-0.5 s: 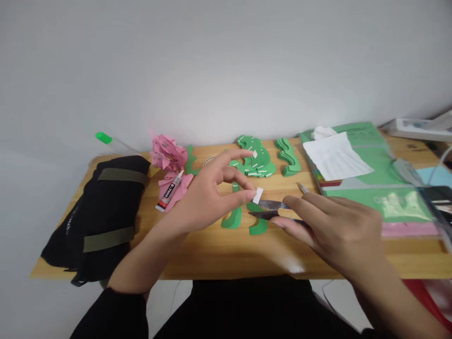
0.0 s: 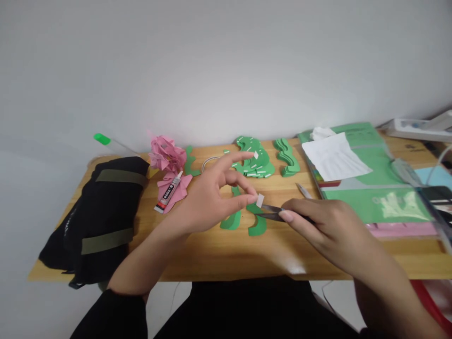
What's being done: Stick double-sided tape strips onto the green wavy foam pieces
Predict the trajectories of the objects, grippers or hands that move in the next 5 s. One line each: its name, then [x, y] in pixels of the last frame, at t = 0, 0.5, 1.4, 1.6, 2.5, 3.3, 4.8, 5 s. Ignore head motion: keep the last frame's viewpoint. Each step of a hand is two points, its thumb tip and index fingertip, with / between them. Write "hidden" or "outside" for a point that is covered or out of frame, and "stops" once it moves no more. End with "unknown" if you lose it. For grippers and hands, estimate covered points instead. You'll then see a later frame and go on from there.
thread snips with blue handles: [275, 213] [278, 194] [275, 195] [274, 194] [273, 195] [265, 198] [272, 206] [263, 203]
small white tape piece: [256, 155] [246, 153] [248, 158] [246, 158] [250, 162] [250, 166] [237, 177] [236, 176]
small white tape piece: [260, 201] [264, 175] [265, 178] [263, 176] [264, 181] [256, 193] [248, 208] [248, 207]
left hand: [258, 197]/[254, 156] [258, 177]/[244, 156] [259, 181]/[247, 161] [257, 178]/[245, 161] [259, 181]/[248, 164] [251, 192]/[251, 169] [242, 209]/[234, 178] [242, 208]/[234, 178]
right hand: [279, 212]/[285, 222] [286, 191]/[270, 210] [282, 189]/[268, 212] [281, 188]/[267, 210] [277, 189]/[271, 213] [269, 196]/[274, 223] [260, 210]/[258, 206] [250, 206]/[251, 210]

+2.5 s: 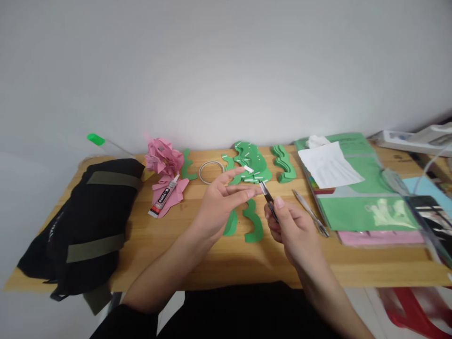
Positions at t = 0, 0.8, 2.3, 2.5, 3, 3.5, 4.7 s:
thread snips with blue handles: [270, 202] [263, 206] [269, 213] [261, 210] [260, 188] [255, 190] [257, 191]
small white tape piece: [249, 169] [249, 174] [234, 183] [234, 182] hidden hidden hidden
small white tape piece: [263, 188] [254, 200] [246, 215] [245, 214] hidden hidden hidden
left hand: [258, 189]/[247, 171] [249, 200]/[250, 176] [239, 215]/[232, 184] [240, 215]/[232, 184] [240, 210]/[225, 178] [239, 209]/[230, 183] [240, 210]/[231, 181]
right hand: [275, 197]/[268, 221] [267, 204]/[271, 231] [257, 217]/[255, 213] [248, 213]/[249, 217] [249, 191]/[252, 198] [247, 194]/[248, 198] [250, 197]/[246, 200]

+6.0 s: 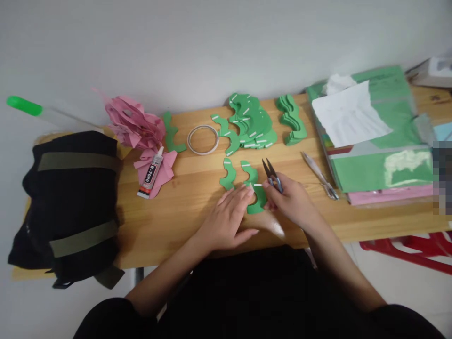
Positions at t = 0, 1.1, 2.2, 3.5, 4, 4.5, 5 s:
thread snips with blue handles: [273, 177] [261, 178] [306, 201] [282, 232] [283, 232] [283, 231] [281, 226]
small white tape piece: [250, 187] [255, 187] [274, 213] [276, 229] stops
left hand: [258, 231]/[255, 190] [265, 229]/[259, 188] [266, 223]/[266, 212] [278, 229]/[279, 232] [277, 227]/[278, 228] stops
right hand: [263, 182]/[268, 190] [257, 185]/[260, 192] [281, 213]/[279, 216] [290, 240]/[279, 248] [292, 239]/[282, 250] [292, 237]/[287, 251] [288, 235]/[291, 252]

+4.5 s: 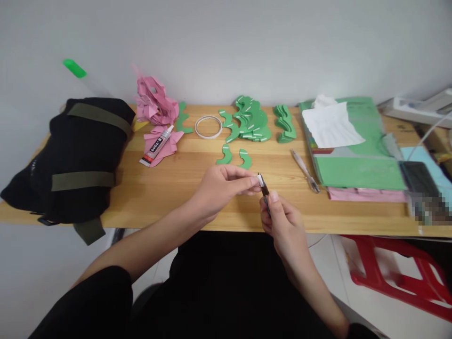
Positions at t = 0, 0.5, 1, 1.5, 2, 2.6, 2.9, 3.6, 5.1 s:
thread snips with blue handles: [265, 192] [264, 190] [262, 197] [256, 215] [267, 207] [270, 194] [272, 187] [250, 183] [263, 173]
small white tape piece: [260, 180] [260, 182] [241, 182] hidden hidden hidden hidden hidden hidden
left hand: [260, 181]/[260, 182] [260, 183]/[259, 183] [245, 183]/[237, 181] [246, 202]/[250, 184] [239, 196]/[232, 177] [229, 194]/[226, 176] [222, 207]/[218, 179] [229, 212]/[223, 179] [232, 208]/[241, 180]
right hand: [271, 191]/[267, 216] [268, 191]/[271, 218] [264, 202]/[268, 224] [250, 213]/[262, 229] [253, 208]/[256, 211] [256, 195]/[258, 205] [256, 188]/[259, 199] [241, 189]/[242, 197] [247, 175]/[250, 185]

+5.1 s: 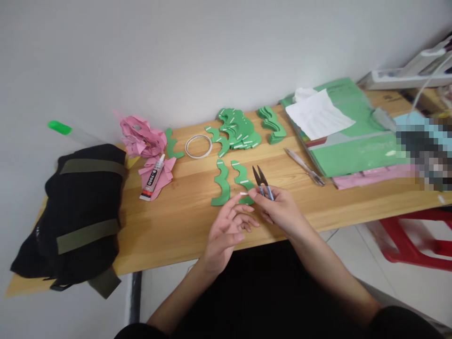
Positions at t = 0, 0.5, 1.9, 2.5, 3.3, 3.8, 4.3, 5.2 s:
white double-sided tape roll: [198, 146] [198, 146] [198, 146] [198, 146] [198, 146] [198, 146] [205, 143] [235, 196]
thread snips with blue handles: [263, 184] [268, 184] [233, 200] [280, 185] [282, 188] [249, 123] [240, 118] [280, 92]
green wavy foam piece: [242, 181] [242, 181] [242, 181] [242, 181] [257, 177] [241, 120] [239, 125] [239, 125]
left hand: [240, 229]/[242, 195] [214, 214]/[213, 195] [220, 223]/[225, 208] [221, 222]/[227, 210] [208, 195]/[208, 186] [192, 160]/[195, 156] [202, 155]/[205, 159] [247, 200]/[246, 158]
right hand: [247, 190]/[253, 198] [248, 192]/[257, 201] [229, 204]/[233, 212] [271, 190]/[274, 199] [272, 185]/[272, 196] [244, 126]/[246, 135] [228, 121]/[225, 130] [272, 96]/[259, 113]

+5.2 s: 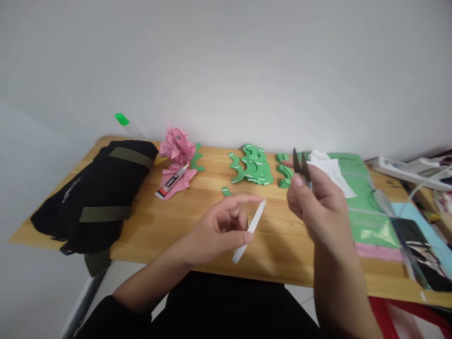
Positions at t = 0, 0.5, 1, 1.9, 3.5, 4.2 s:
white double-sided tape roll: [249, 231] [257, 211] [261, 211] [255, 226] [247, 207] [253, 214]
thread snips with blue handles: [302, 171] [284, 211] [277, 211] [277, 217] [268, 210] [274, 209]
small white tape piece: hidden hidden hidden [261, 205] [249, 185] [248, 178]
left hand: [258, 238]/[264, 204] [255, 236]/[254, 187] [254, 239]/[257, 187] [256, 243]/[263, 201] [249, 228]/[250, 182] [257, 224]/[247, 175]
right hand: [296, 174]/[282, 174] [287, 203]/[285, 234] [278, 203]/[293, 236] [273, 214]/[287, 234] [268, 207]/[295, 232] [274, 205]/[295, 230]

